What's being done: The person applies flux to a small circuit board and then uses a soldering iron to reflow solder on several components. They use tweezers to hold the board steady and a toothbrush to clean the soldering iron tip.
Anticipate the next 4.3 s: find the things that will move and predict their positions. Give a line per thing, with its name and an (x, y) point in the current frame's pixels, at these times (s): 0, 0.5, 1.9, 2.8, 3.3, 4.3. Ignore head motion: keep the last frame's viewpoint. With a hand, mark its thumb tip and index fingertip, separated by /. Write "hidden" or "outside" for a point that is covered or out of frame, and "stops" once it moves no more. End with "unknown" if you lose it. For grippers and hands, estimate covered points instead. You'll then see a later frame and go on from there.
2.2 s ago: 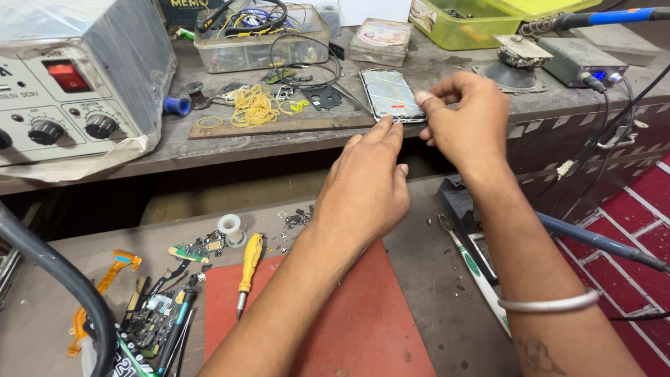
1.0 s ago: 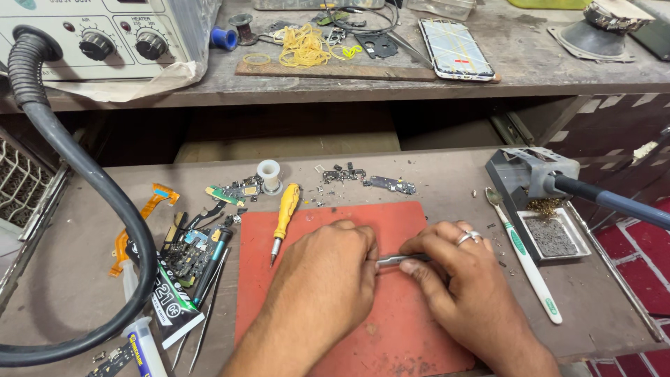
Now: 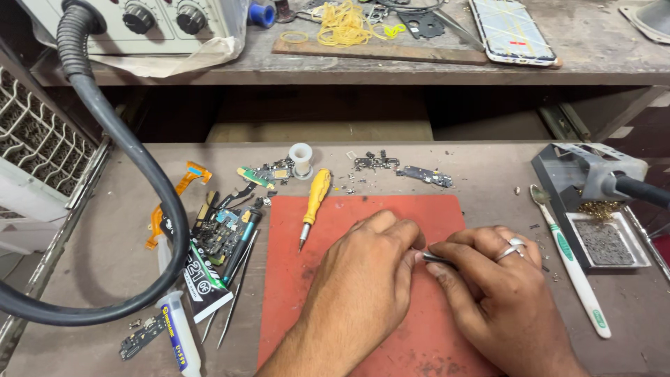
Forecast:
curved silver tweezers: (438, 259) (433, 257) (359, 272) stops
small bright blue circuit board: (227, 219) hidden (229, 228) (233, 214) (236, 188) (342, 130)
left hand: (411, 255)/(411, 253) (261, 236)/(278, 217) (206, 265)/(210, 248) (202, 253)/(197, 228) (199, 245)/(195, 242) (207, 225)/(196, 224)
right hand: (437, 271)/(438, 253) (433, 269)/(434, 252) (249, 235)/(234, 219) (245, 218)/(237, 207) (233, 198)/(234, 187) (341, 149)/(341, 131)

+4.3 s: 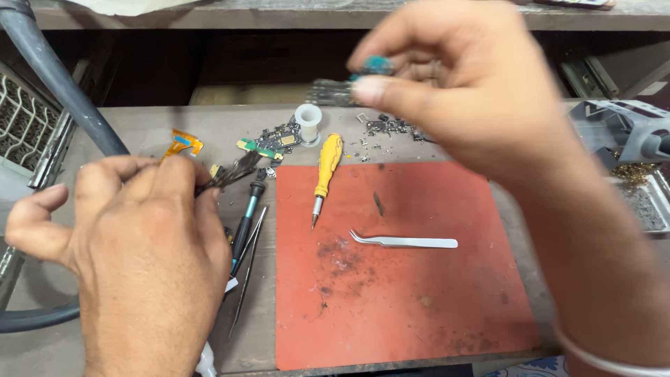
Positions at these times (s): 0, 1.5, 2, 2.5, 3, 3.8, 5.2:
flux syringe with blue label: (206, 361) (199, 280) (210, 288) (230, 300) stops
curved silver tweezers: (405, 242) (410, 243) (415, 239) (431, 241) (431, 241) (431, 241) (472, 250)
narrow circuit board with gold patch: hidden (449, 165) (449, 165) (455, 169) (451, 172) (443, 217) (425, 218)
small bright blue circuit board: (375, 67) (454, 158) stops
dark grey circuit board: (337, 93) (395, 160) stops
black and green glue tube: hidden (192, 239) (183, 229) (225, 246) stops
left hand: (205, 195)/(192, 195) (255, 335)/(278, 316) (205, 331)/(222, 312) (412, 171)/(426, 167) (408, 172)/(415, 168) (413, 204)/(445, 192) (399, 222)/(403, 199)
right hand: (369, 95)/(369, 73) (409, 262)/(407, 239) (433, 247)/(432, 238) (477, 177)/(471, 155) (475, 175)/(470, 167) (454, 257)/(457, 242) (494, 244)/(490, 233)

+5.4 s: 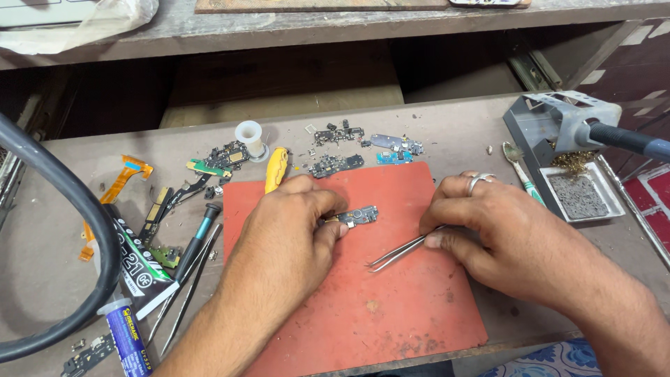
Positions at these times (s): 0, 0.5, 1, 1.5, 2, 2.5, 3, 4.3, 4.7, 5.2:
flux syringe with blue label: (124, 329) (124, 329) (124, 329) (124, 329) (123, 324) (123, 342) (250, 249) (481, 165) (470, 170) (448, 186)
curved silver tweezers: (410, 246) (408, 245) (401, 246) (383, 251) (378, 255) (408, 243) stops
left hand: (337, 225)/(343, 209) (313, 217)/(331, 196) (245, 173)/(255, 158) (175, 175)/(179, 159) (162, 334)/(137, 299) (139, 355)/(136, 307) (271, 295)/(265, 269) (432, 220)/(429, 184) (340, 211)/(345, 192) (330, 235)/(328, 221)
right hand: (431, 243)/(429, 234) (423, 247)/(421, 230) (418, 235)/(416, 215) (394, 252)/(400, 235) (392, 250)/(395, 241) (259, 318)/(269, 295) (305, 283)/(285, 234) (491, 158)/(616, 83) (470, 174)/(579, 109) (454, 190)/(556, 130)

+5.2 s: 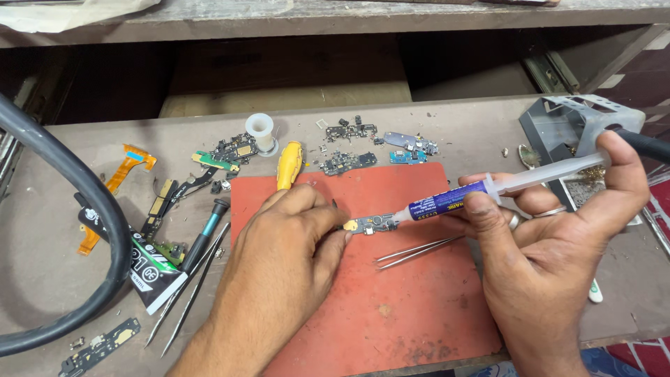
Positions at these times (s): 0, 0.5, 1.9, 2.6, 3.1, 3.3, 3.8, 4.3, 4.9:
flux syringe with blue label: (476, 193) (489, 195) (487, 203) (492, 204) (487, 207) (495, 205) (500, 207) (497, 207) (494, 209)
right hand: (479, 196)/(595, 137) (491, 200)/(624, 147) (489, 214)/(614, 169) (489, 214)/(622, 169) (489, 214)/(617, 171) (494, 217)/(628, 172) (496, 218)/(635, 175) (495, 218)/(636, 175) (494, 220)/(631, 177)

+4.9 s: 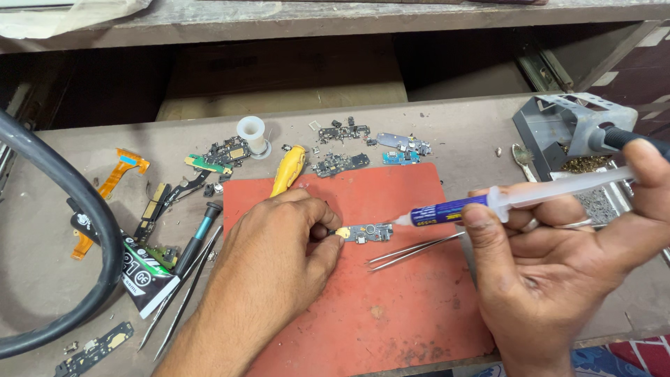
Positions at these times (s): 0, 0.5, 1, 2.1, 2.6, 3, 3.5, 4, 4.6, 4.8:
flux syringe with blue label: (482, 205) (481, 206) (476, 206) (447, 214) (444, 215) (451, 215) (462, 214) (456, 215) stops
right hand: (484, 217)/(616, 172) (486, 219)/(621, 174) (481, 219)/(613, 171) (450, 219)/(578, 187) (451, 225)/(574, 187) (459, 225)/(575, 185) (469, 224)/(602, 175) (462, 220)/(587, 175) (463, 228)/(592, 171) (463, 218)/(594, 174)

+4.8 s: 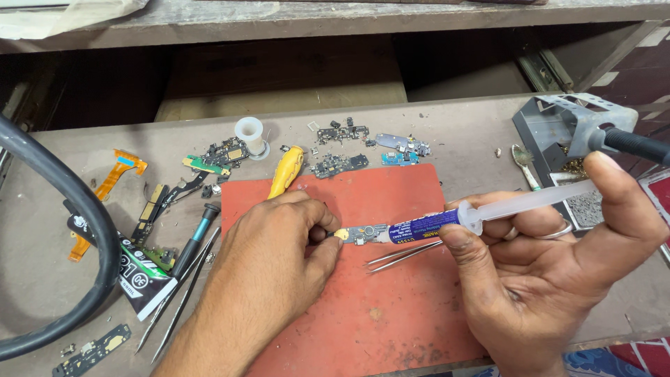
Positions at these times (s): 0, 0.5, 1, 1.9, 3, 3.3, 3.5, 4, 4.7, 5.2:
flux syringe with blue label: (452, 220) (429, 245) (422, 246) (430, 243) (443, 231) (439, 232) (444, 230) (443, 228) (475, 223) (476, 225)
right hand: (460, 220)/(589, 176) (448, 255)/(544, 224) (440, 250)/(545, 240) (448, 249)/(559, 224) (450, 236)/(579, 204) (444, 241)/(568, 198) (450, 238)/(578, 202) (449, 237)/(579, 194) (481, 236)/(624, 208) (482, 237)/(627, 214)

